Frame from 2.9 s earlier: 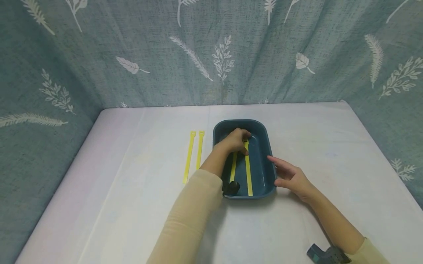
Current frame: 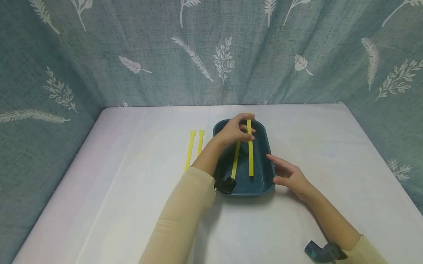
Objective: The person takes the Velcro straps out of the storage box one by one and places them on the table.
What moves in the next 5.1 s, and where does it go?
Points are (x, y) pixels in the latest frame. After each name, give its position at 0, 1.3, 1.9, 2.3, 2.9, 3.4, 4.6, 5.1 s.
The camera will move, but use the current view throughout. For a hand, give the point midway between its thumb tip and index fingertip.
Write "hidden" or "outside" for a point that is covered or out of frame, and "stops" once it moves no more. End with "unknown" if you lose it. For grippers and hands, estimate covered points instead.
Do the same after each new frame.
yellow Velcro strap: (251, 147) (209, 139) (182, 148) (175, 154) (178, 155) stops
left hand: (249, 128) (206, 119) (178, 131) (174, 140) (179, 143) (179, 143) (191, 121) (212, 115)

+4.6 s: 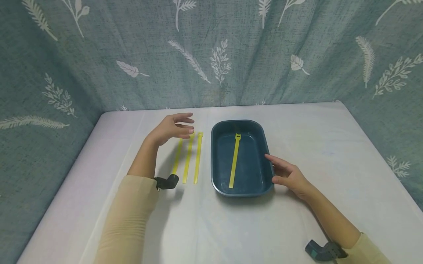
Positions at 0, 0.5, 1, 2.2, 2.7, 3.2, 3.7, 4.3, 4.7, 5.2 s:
yellow Velcro strap: (235, 161) (235, 161) (235, 161) (249, 167) (257, 158) (256, 156) (252, 155) (254, 153) (247, 151) (232, 145)
left hand: (189, 123) (210, 116) (233, 123) (245, 146) (248, 140) (250, 135) (252, 135) (253, 135) (248, 131) (234, 124)

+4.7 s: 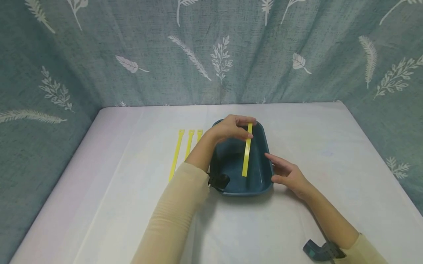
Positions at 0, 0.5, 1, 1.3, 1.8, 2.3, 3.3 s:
yellow Velcro strap: (247, 150) (232, 144) (214, 142) (200, 143) (172, 149) (161, 157) (165, 156)
left hand: (248, 129) (234, 122) (217, 121) (202, 122) (175, 129) (164, 139) (167, 141)

